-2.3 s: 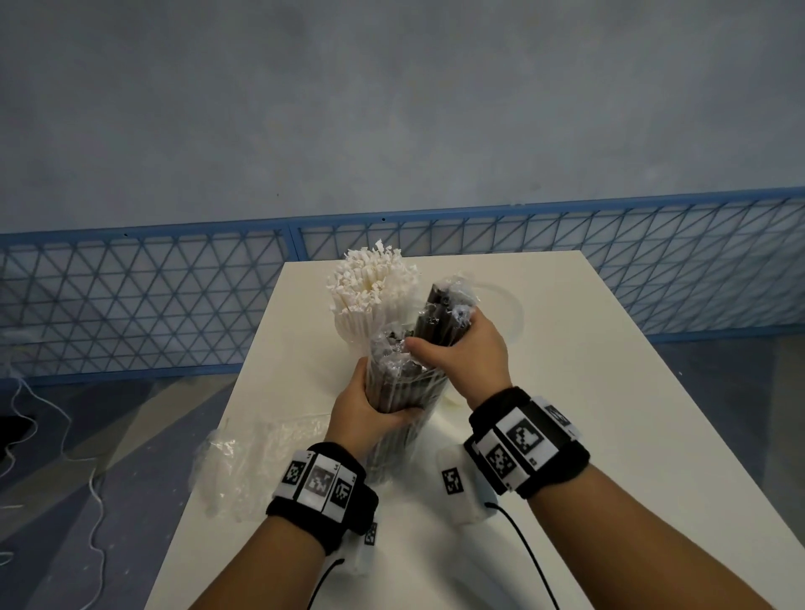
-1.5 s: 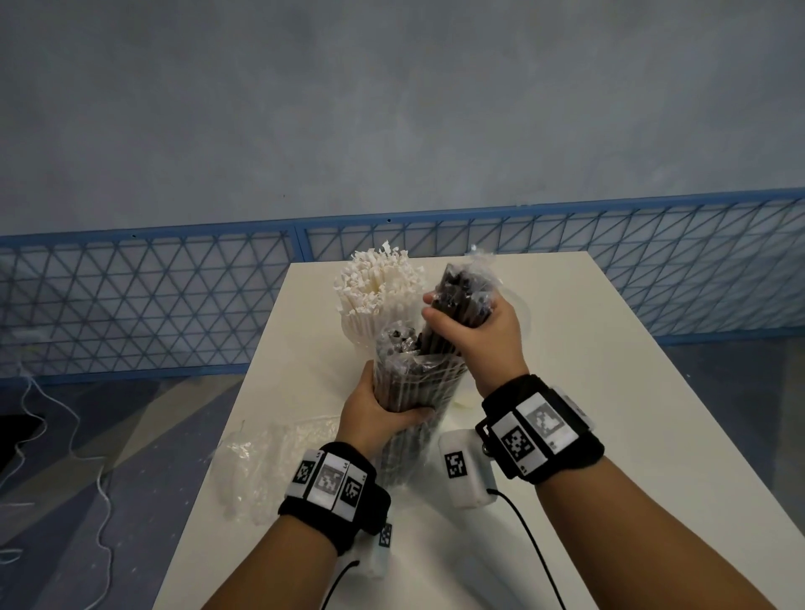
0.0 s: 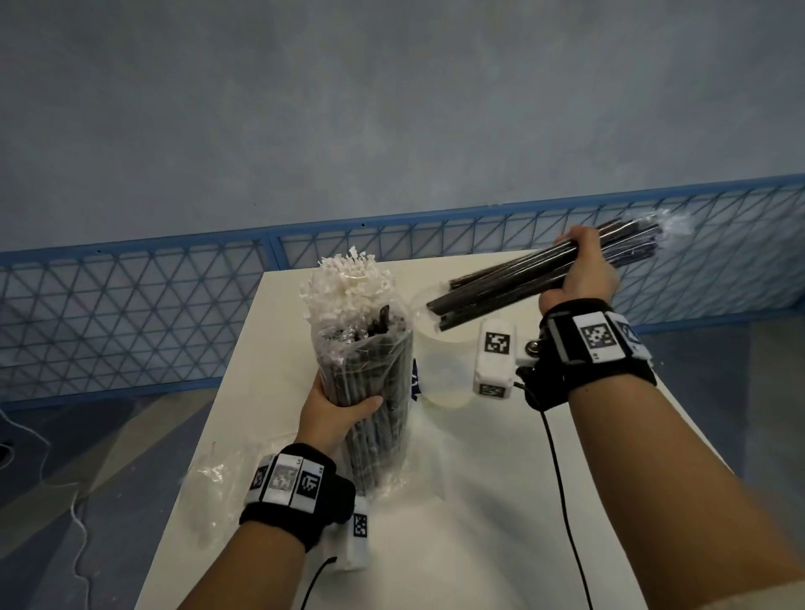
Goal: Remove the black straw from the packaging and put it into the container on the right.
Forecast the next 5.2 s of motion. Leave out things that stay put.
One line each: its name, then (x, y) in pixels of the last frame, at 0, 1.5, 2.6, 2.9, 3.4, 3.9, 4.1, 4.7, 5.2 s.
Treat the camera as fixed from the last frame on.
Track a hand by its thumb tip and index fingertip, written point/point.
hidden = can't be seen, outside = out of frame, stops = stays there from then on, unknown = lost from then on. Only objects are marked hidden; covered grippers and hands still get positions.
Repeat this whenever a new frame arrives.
clear plastic straw bag: (371, 409) (380, 412) (377, 414) (375, 416) (371, 420) (376, 427) (377, 427) (381, 419) (366, 420)
bunch of black straws: (543, 270) (427, 310) stops
bunch of black straws: hidden hidden hidden (391, 374) (393, 364) (408, 337) (422, 311) (431, 303) (492, 259)
left hand: (387, 395)/(353, 365) (397, 407)/(371, 375) (392, 420)/(369, 370) (391, 424)/(365, 371) (392, 407)/(357, 368) (399, 414)/(366, 373) (398, 417)/(369, 376) (398, 419)/(377, 373) (383, 411)/(361, 383)
right hand: (566, 228)/(557, 234) (402, 356)/(423, 318) (385, 379)/(403, 339) (371, 390)/(376, 340) (362, 346)/(379, 316) (386, 319)/(400, 297) (404, 277)/(418, 262) (410, 252)/(420, 243) (526, 177)/(527, 184)

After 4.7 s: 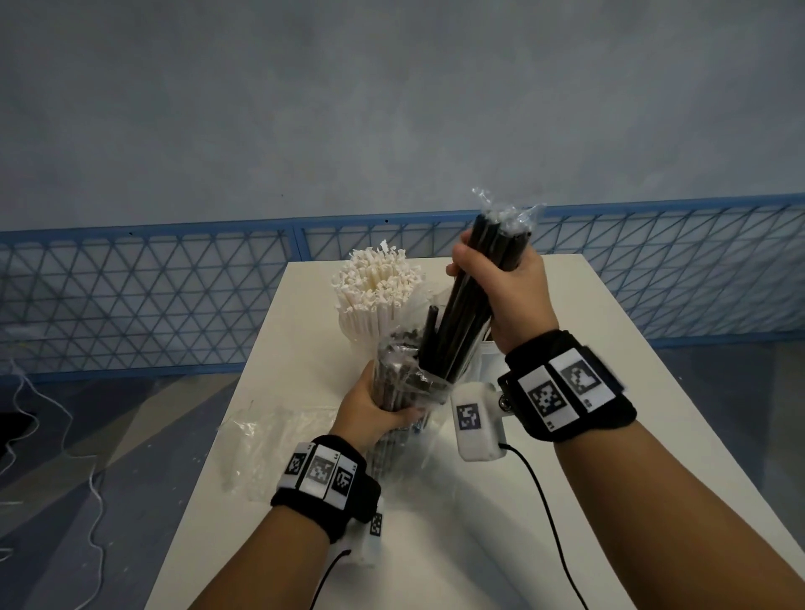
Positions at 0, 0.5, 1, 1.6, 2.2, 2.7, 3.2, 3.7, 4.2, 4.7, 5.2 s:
clear plastic straw bag: (405, 413) (391, 411) (390, 407) (397, 411) (392, 409) (397, 411) (406, 417) (397, 423) (407, 422) (411, 424) (417, 427)
bunch of black straws: (470, 299) (533, 259) (587, 244) (480, 296) (485, 305) (485, 305) (485, 305) hidden hidden hidden hidden
bunch of black straws: hidden hidden hidden hidden hidden hidden (431, 363) (451, 313) (473, 308) (494, 291) (496, 287)
left hand: (422, 413)/(403, 367) (407, 404)/(385, 376) (405, 400)/(378, 372) (411, 403)/(385, 371) (414, 402)/(385, 370) (416, 416)/(395, 380) (419, 408)/(400, 375) (406, 398)/(392, 380) (420, 401)/(400, 374) (423, 404)/(407, 379) (441, 324)/(409, 274)
right hand: (452, 247)/(460, 239) (572, 178)/(574, 185) (631, 185)/(652, 184) (476, 257)/(500, 219) (412, 337)/(413, 324) (398, 364)/(405, 335) (392, 380)/(406, 339) (426, 287)/(427, 283) (430, 327)/(435, 313) (453, 297)/(464, 286) (456, 287)/(468, 279)

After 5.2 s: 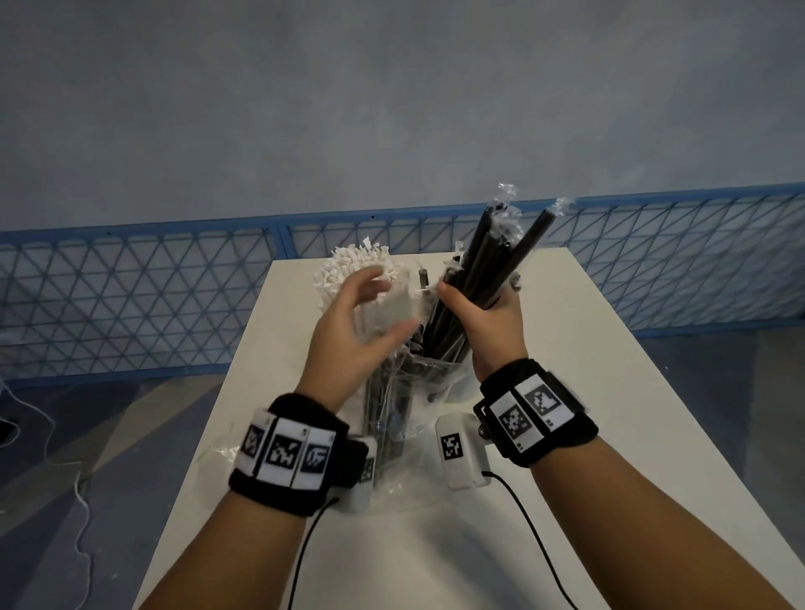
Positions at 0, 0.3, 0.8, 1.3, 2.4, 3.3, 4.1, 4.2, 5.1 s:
clear plastic straw bag: (396, 421) (396, 421) (396, 421) (396, 421) (383, 405) (382, 401) (385, 402) (383, 402) (379, 412)
bunch of black straws: (478, 283) (472, 280) (488, 283) (467, 292) (566, 256) (464, 285) (474, 293) stops
left hand: (422, 322)/(389, 272) (432, 290)/(427, 286) (388, 272)/(381, 274) (386, 255)/(381, 243) (382, 374)/(352, 343) (385, 379)/(358, 352) (390, 380)/(361, 350) (396, 381)/(364, 351) (398, 390)/(372, 356)
right hand: (437, 284)/(450, 275) (430, 284)/(443, 273) (441, 290)/(445, 280) (420, 308)/(429, 293) (565, 220)/(575, 223) (436, 289)/(462, 263) (421, 307)/(412, 307) (409, 333)/(407, 334) (407, 345)/(404, 321)

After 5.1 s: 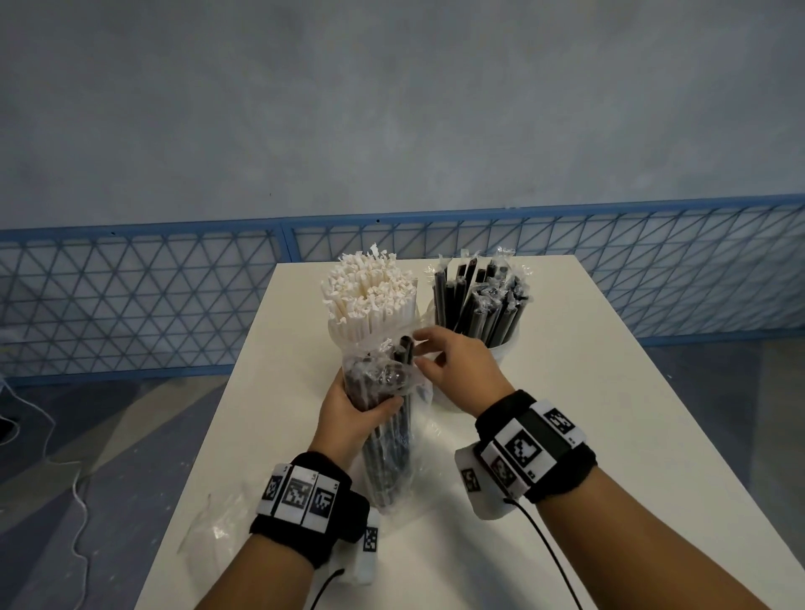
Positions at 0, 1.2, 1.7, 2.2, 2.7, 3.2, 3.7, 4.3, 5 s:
clear plastic straw bag: (387, 428) (409, 439) (402, 429) (402, 423) (406, 428) (408, 430) (409, 432) (410, 432) (404, 418)
bunch of black straws: (385, 425) (409, 422) (415, 398) (442, 328) (461, 309) (466, 322) (460, 320) (482, 315) (524, 241)
left hand: (405, 401)/(378, 366) (361, 348)/(411, 351) (365, 352)/(370, 364) (363, 351)/(373, 364) (360, 353)/(372, 365) (361, 351)/(370, 364) (366, 352)/(369, 363) (369, 356)/(374, 371) (345, 357)/(357, 360)
right hand: (415, 356)/(412, 331) (378, 382)/(377, 353) (393, 349)/(398, 329) (455, 263)/(459, 251) (443, 296)/(439, 281) (444, 307)/(444, 297) (440, 306)/(445, 290) (457, 292)/(463, 289) (479, 233)/(513, 216)

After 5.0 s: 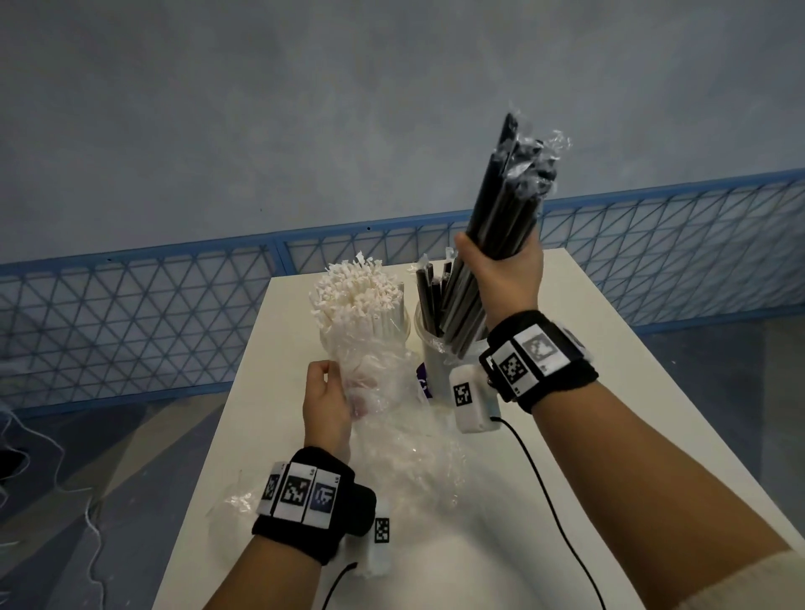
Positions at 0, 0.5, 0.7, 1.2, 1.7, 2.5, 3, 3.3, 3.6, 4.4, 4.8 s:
clear plastic straw bag: (396, 421) (403, 410) (404, 409) (390, 414) (347, 373) (399, 477) (395, 470) (376, 486) (378, 502) (386, 500) (444, 526)
bunch of black straws: (497, 239) (456, 278) (454, 287) (455, 294) stops
empty clear plastic wrapper: (237, 513) (237, 513) (237, 513) (237, 513) (237, 513) (237, 513) (237, 513) (237, 513) (237, 513) (237, 513) (289, 497)
left hand: (336, 365)/(347, 367) (347, 343)/(358, 346) (344, 342)/(357, 346) (333, 352)/(344, 354) (280, 367)/(297, 373) (343, 418)/(327, 432) (298, 424)/(288, 454) (280, 436)/(282, 453) (286, 452)/(298, 478) (315, 489)/(314, 496) (278, 484)/(268, 479)
right hand: (455, 234)/(487, 215) (425, 291)/(443, 272) (428, 309)/(443, 288) (439, 241)/(454, 201) (468, 377)/(453, 382) (461, 422)/(456, 424) (481, 421)/(475, 413) (443, 441)/(461, 396) (408, 509)/(413, 459) (412, 500)/(418, 453) (422, 512)/(426, 465)

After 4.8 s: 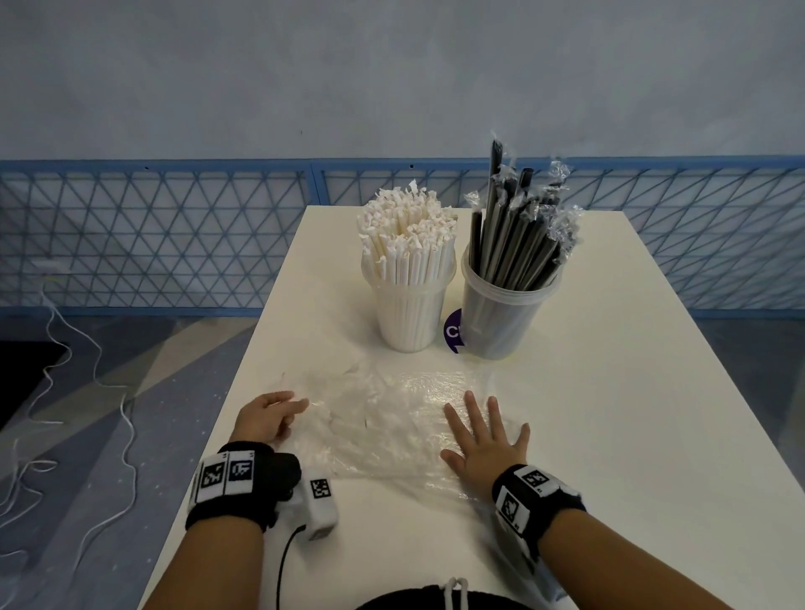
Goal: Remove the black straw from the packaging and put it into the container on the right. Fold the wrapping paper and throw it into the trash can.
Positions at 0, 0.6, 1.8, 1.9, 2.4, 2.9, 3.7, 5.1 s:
clear plastic straw bag: (400, 428) (400, 428) (400, 428) (400, 428) (400, 428) (400, 428) (400, 428) (316, 387)
bunch of black straws: (513, 241) (513, 241) (513, 241) (513, 241) (538, 177) (530, 254) stops
empty clear plastic wrapper: (321, 415) (312, 395) (312, 395) (312, 395) (312, 395) (312, 395) (312, 395) (297, 279)
left hand: (308, 403)/(299, 396) (453, 475)/(445, 402) (551, 277)/(487, 226) (530, 281)/(483, 221) (559, 209)/(517, 158) (577, 195)/(553, 157) (500, 224)/(493, 226) (304, 380)/(298, 367)
right hand: (443, 450)/(452, 407) (442, 451)/(450, 406) (546, 259)/(603, 222) (535, 266)/(580, 218) (551, 185)/(578, 154) (561, 194)/(563, 166) (572, 230)/(569, 205) (353, 391)/(358, 392)

